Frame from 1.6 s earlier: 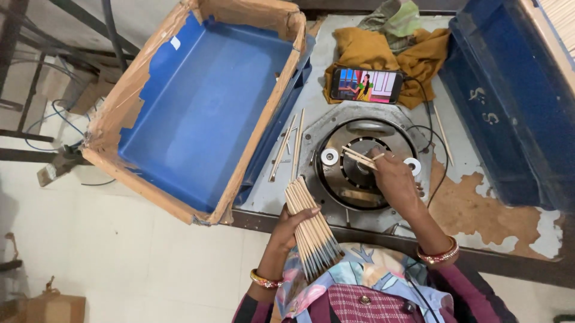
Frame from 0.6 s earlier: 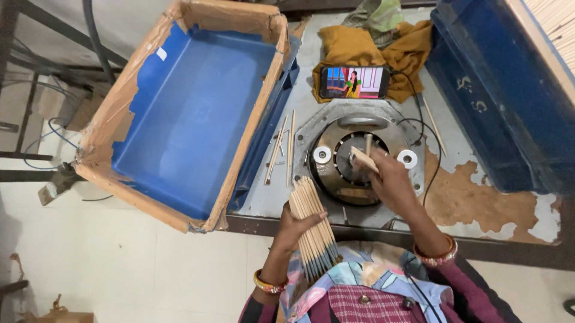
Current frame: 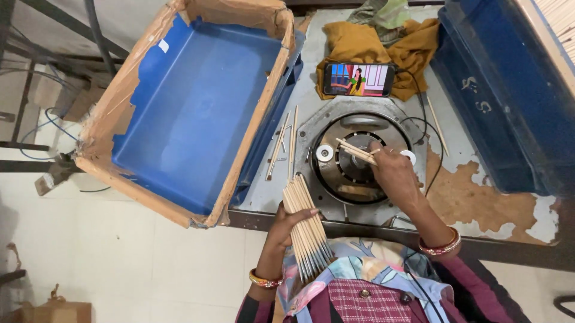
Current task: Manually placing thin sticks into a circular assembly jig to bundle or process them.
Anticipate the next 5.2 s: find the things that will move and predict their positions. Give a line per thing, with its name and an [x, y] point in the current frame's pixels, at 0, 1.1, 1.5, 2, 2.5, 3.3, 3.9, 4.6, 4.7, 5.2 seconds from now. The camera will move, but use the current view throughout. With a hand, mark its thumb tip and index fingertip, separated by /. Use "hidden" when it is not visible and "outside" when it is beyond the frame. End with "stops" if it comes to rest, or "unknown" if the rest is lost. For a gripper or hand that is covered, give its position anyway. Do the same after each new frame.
large bundle of wooden paintbrushes: [306, 226] [308, 226] [310, 227] [312, 212] [309, 226] [308, 225] [312, 216] [311, 221] [315, 219] [305, 229]
bunch of wooden paintbrushes: [367, 157] [367, 169] [368, 155] [345, 188] [364, 157] [368, 156] [369, 185] [337, 202] [355, 197] [362, 160]
left hand: [313, 211]/[307, 198] [321, 213]/[316, 200] [314, 197]/[314, 189] [328, 210]/[324, 190] [311, 204]/[310, 199] [308, 200]/[310, 195] [326, 206]/[321, 190] [329, 212]/[323, 196] [330, 213]/[324, 191] [309, 211]/[305, 202]
right hand: [373, 160]/[374, 151] [359, 175]/[355, 167] [377, 161]/[376, 149] [348, 197]/[341, 181] [372, 158]/[370, 150] [373, 158]/[374, 147] [371, 188]/[374, 178] [337, 212]/[335, 197] [358, 206]/[352, 195] [367, 165]/[365, 151]

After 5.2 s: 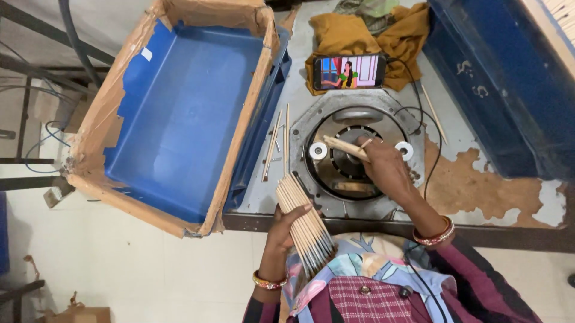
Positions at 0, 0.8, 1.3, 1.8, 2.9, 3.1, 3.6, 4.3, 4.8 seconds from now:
large bundle of wooden paintbrushes: [305, 225] [303, 222] [308, 207] [310, 221] [310, 209] [310, 221] [311, 210] [311, 214] [314, 221]
bunch of wooden paintbrushes: [358, 153] [357, 154] [383, 152] [356, 163] [381, 168] [361, 153] [338, 197] [361, 159] [364, 154]
left hand: [307, 207]/[304, 199] [307, 207]/[303, 198] [318, 194]/[314, 188] [322, 209]/[315, 194] [323, 200]/[318, 192] [310, 196]/[308, 190] [330, 213]/[324, 189] [322, 205]/[313, 188] [315, 198]/[312, 187]
right hand: [363, 158]/[360, 143] [365, 157]/[359, 146] [388, 156]/[386, 146] [359, 169]/[356, 157] [371, 179]/[373, 164] [370, 157]/[364, 140] [340, 207]/[333, 190] [356, 161]/[356, 154] [374, 156]/[370, 142]

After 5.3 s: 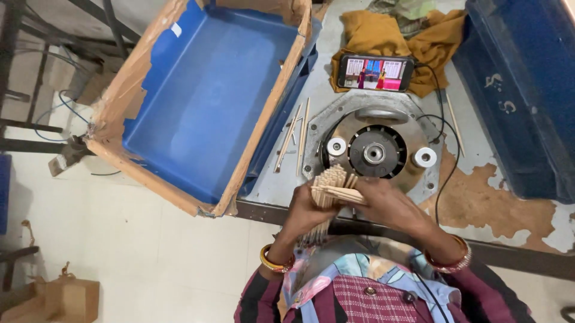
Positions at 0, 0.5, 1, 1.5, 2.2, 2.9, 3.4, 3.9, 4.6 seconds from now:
large bundle of wooden paintbrushes: [323, 202] [315, 207] [327, 207] [309, 210] [312, 213] [310, 201] [314, 209] [316, 207] [320, 205]
bunch of wooden paintbrushes: [350, 196] [374, 151] [366, 200] [373, 154] [382, 155] [398, 173] [381, 153] [385, 154] [382, 184]
left hand: [341, 208]/[339, 182] [324, 198]/[321, 187] [344, 216]/[341, 186] [316, 198]/[315, 192] [313, 188]/[317, 185] [324, 195]/[323, 186] [325, 201]/[321, 191] [318, 184]/[321, 182] [335, 201]/[334, 192]
right hand: [353, 205]/[353, 191] [379, 155]/[381, 146] [361, 208]/[361, 195] [377, 155]/[379, 145] [391, 158]/[385, 143] [383, 176]/[392, 163] [379, 158]/[378, 140] [392, 155]/[384, 142] [379, 192]/[377, 176]

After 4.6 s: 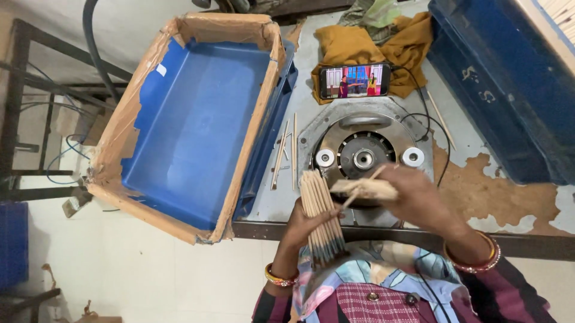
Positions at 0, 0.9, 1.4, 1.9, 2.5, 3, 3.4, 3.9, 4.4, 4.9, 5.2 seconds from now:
large bundle of wooden paintbrushes: [321, 218] [320, 216] [320, 225] [328, 226] [323, 226] [321, 229] [297, 210] [303, 209] [305, 206] [340, 201] [344, 199]
bunch of wooden paintbrushes: [376, 189] [386, 184] [371, 164] [368, 178] [364, 185] [358, 188] [364, 192] outside outside hidden hidden
left hand: [334, 212]/[334, 203] [331, 210]/[332, 199] [330, 219]/[325, 203] [340, 218]/[333, 206] [337, 219]/[335, 204] [339, 228]/[332, 205] [305, 194]/[299, 190] [309, 197]/[306, 189] [312, 193]/[310, 187] [353, 199]/[352, 180] [358, 202]/[362, 180]
right hand: [373, 198]/[368, 182] [376, 192]/[377, 177] [374, 166]/[374, 155] [350, 187]/[351, 184] [353, 184]/[347, 176] [341, 190]/[344, 181] [347, 196]/[347, 191] outside [559, 14]/outside [332, 186]/[325, 158] [324, 185]/[316, 158]

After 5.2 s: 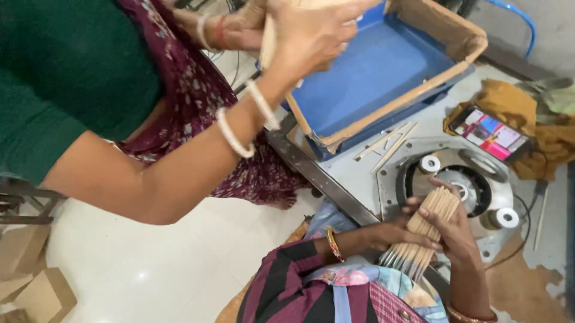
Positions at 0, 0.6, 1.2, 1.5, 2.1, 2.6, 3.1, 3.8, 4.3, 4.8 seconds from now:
large bundle of wooden paintbrushes: [422, 233] [441, 235] [431, 238] [429, 237] [434, 234] [432, 234] [418, 222] [400, 207] [385, 220] [383, 215]
small bunch of wooden paintbrushes: hidden hidden hidden hidden hidden hidden hidden hidden [529, 213] [470, 196]
left hand: [433, 246]/[443, 233] [332, 62]/[379, 58] [389, 70]/[401, 72] [366, 69]/[413, 72] [349, 72]/[391, 68] [361, 71]/[405, 70] [406, 205]/[406, 191] [409, 226]/[415, 210] [401, 211]/[400, 209] [395, 215]/[396, 209]
right hand: [423, 209]/[431, 185] [437, 210]/[437, 199] [432, 210]/[428, 199] [431, 211]/[428, 200] [438, 207]/[437, 200] [435, 207]/[432, 200] [424, 199]/[425, 191] [418, 187]/[425, 170] [564, 207]/[548, 210] [461, 192]/[461, 192]

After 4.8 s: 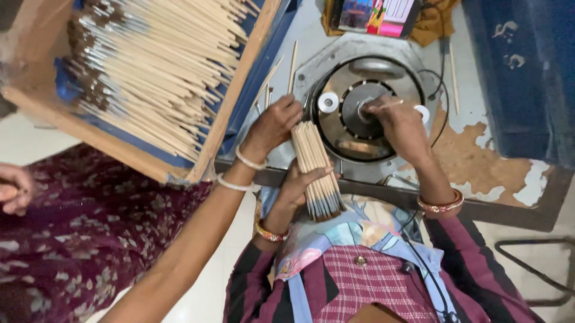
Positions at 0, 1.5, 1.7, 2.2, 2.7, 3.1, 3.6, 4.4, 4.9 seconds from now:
large bundle of wooden paintbrushes: [316, 171] [303, 167] [306, 170] [312, 174] [318, 162] [305, 169] [315, 165] [319, 143] [303, 165]
small bunch of wooden paintbrushes: [386, 106] [376, 101] [384, 102] [381, 104] [348, 155] [380, 103] [378, 127] [362, 113] [365, 91]
left hand: [327, 167]/[326, 154] [311, 157]/[310, 149] [317, 169]/[314, 155] [319, 158]/[319, 150] [334, 173]/[330, 153] [318, 162]/[312, 149] [332, 165]/[327, 142] [333, 152]/[325, 125] [313, 157]/[312, 144]
right hand: [376, 106]/[377, 105] [380, 113]/[383, 99] [380, 111]/[381, 109] [392, 116]/[392, 105] [367, 155]/[358, 140] [389, 111]/[390, 97] [371, 138]/[367, 130] [366, 122]/[362, 105] [378, 102]/[374, 90]

